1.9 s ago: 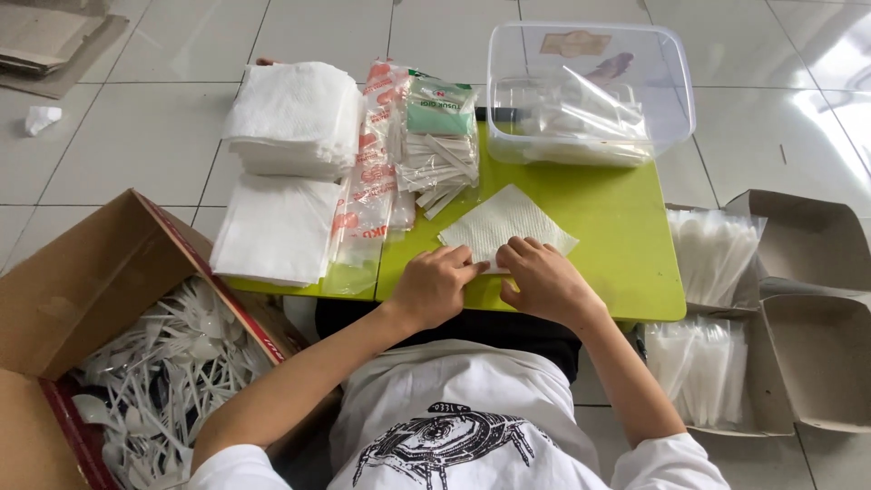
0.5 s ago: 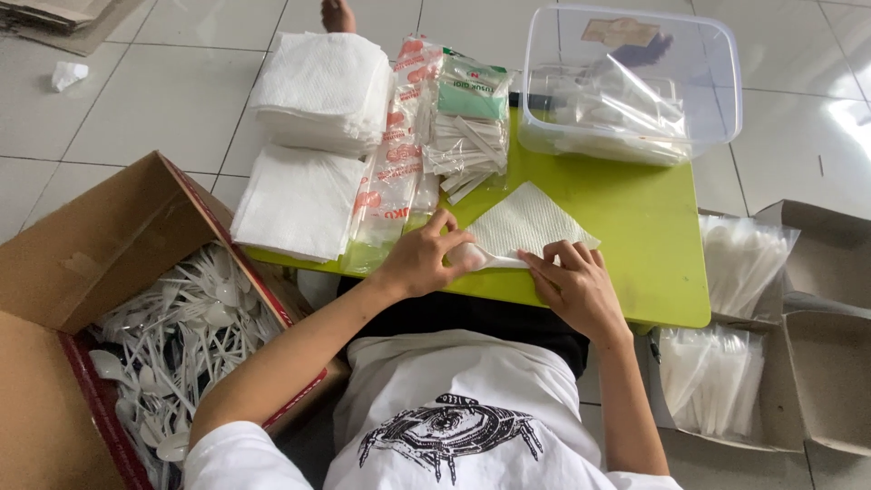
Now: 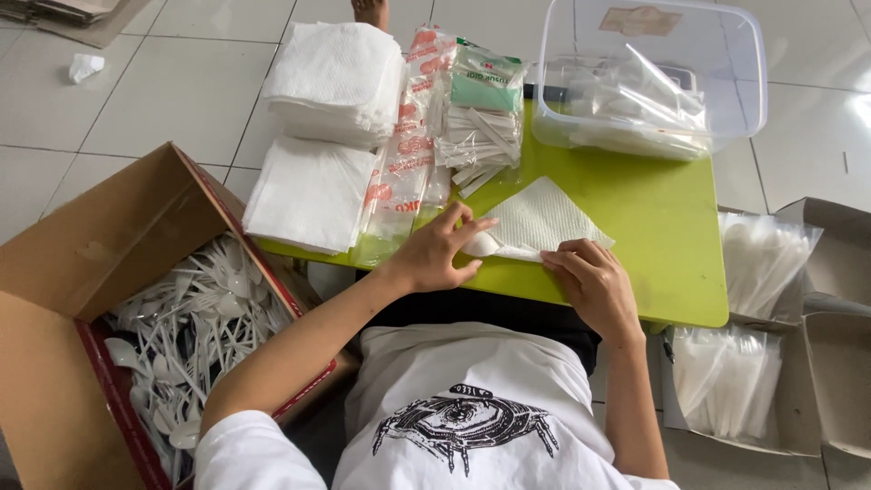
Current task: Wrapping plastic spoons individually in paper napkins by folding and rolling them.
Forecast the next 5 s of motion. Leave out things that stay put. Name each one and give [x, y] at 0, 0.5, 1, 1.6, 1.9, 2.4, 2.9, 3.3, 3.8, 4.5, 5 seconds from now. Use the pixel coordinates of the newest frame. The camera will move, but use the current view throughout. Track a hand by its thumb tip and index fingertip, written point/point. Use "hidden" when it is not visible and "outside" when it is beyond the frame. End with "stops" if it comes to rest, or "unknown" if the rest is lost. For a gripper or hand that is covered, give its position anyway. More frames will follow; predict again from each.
white paper napkin with plastic cutlery: [536, 227] [534, 226] [533, 228] [529, 231] [530, 233] [525, 233] [530, 231] [520, 240] stops
left hand: [473, 259]/[491, 224] [464, 251]/[483, 230] [469, 232]/[471, 227] [459, 249]/[472, 236] [471, 249]/[469, 242] [466, 253]/[468, 237] [467, 247]/[479, 235] [472, 243]/[479, 233] [475, 263]/[481, 236] [476, 241]/[475, 234] [466, 237]/[476, 224]
right hand: [548, 267]/[542, 259] [551, 264]/[545, 256] [558, 256]/[554, 247] [564, 257]/[553, 247] [568, 251]/[560, 246] [568, 259]/[556, 248] [569, 253]/[564, 248] [567, 256]/[561, 245] stops

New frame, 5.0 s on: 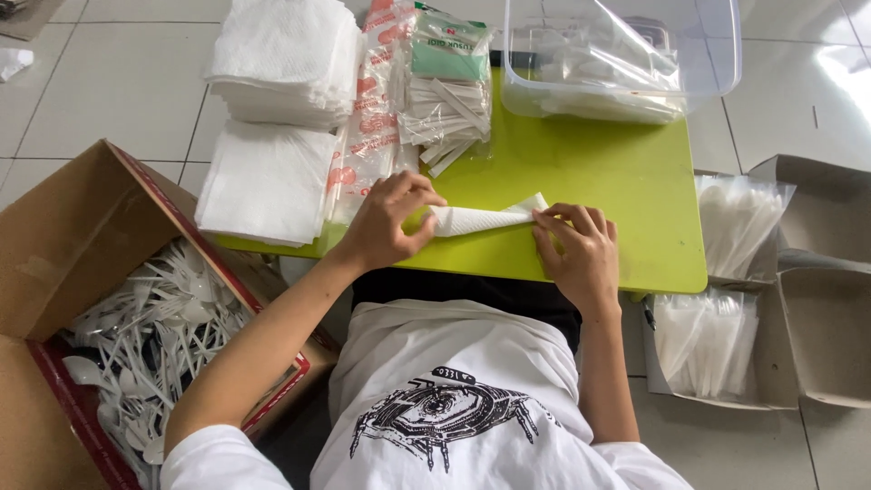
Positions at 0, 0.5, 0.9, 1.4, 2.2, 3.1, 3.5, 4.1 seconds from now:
white paper napkin with plastic cutlery: [485, 218] [485, 219] [484, 218] [480, 215] [485, 220] [509, 214] [512, 212] [516, 220]
left hand: [435, 220]/[443, 207] [438, 236]/[449, 213] [442, 222]/[440, 220] [428, 231]/[438, 215] [434, 221]/[437, 214] [450, 239]/[442, 205] [450, 220]/[441, 222] [449, 226]/[446, 242]
right hand: [534, 228]/[534, 216] [534, 231]/[533, 212] [533, 232]/[531, 208] [537, 232]/[530, 207] [544, 227]/[539, 216] [575, 216]/[581, 204] [576, 214]/[581, 205] [582, 212]/[587, 204]

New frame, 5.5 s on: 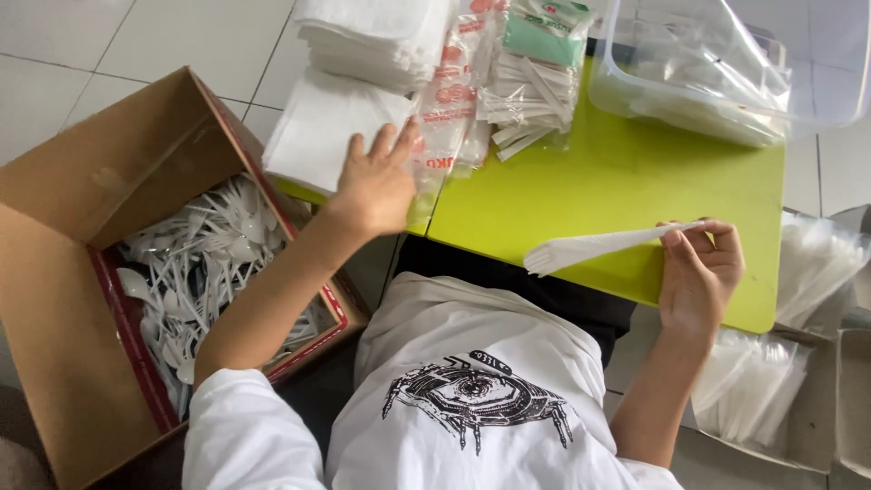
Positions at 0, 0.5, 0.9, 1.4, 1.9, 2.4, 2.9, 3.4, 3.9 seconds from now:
white paper napkin with plastic cutlery: [606, 245] [598, 244] [597, 245] [598, 244] [602, 245] [633, 262] [646, 280] [690, 194] [696, 194]
small clear plastic sleeve: hidden hidden hidden hidden [426, 177] [479, 158] [514, 277] [520, 250] [523, 246]
left hand: [391, 208]/[386, 197] [420, 220]/[417, 184] [430, 227]/[423, 205] [411, 179]/[409, 182] [415, 147]/[417, 163] [450, 159]/[472, 143] [513, 264]/[532, 246] [530, 234]/[532, 222] [530, 235]/[538, 215]
right hand: [675, 237]/[700, 229] [671, 233]/[692, 230] [670, 233]/[690, 230] [670, 233]/[692, 229] [675, 233]/[691, 230] [694, 234]/[710, 229] [653, 245]/[644, 228] [572, 223]/[561, 216] [561, 224]/[554, 234]

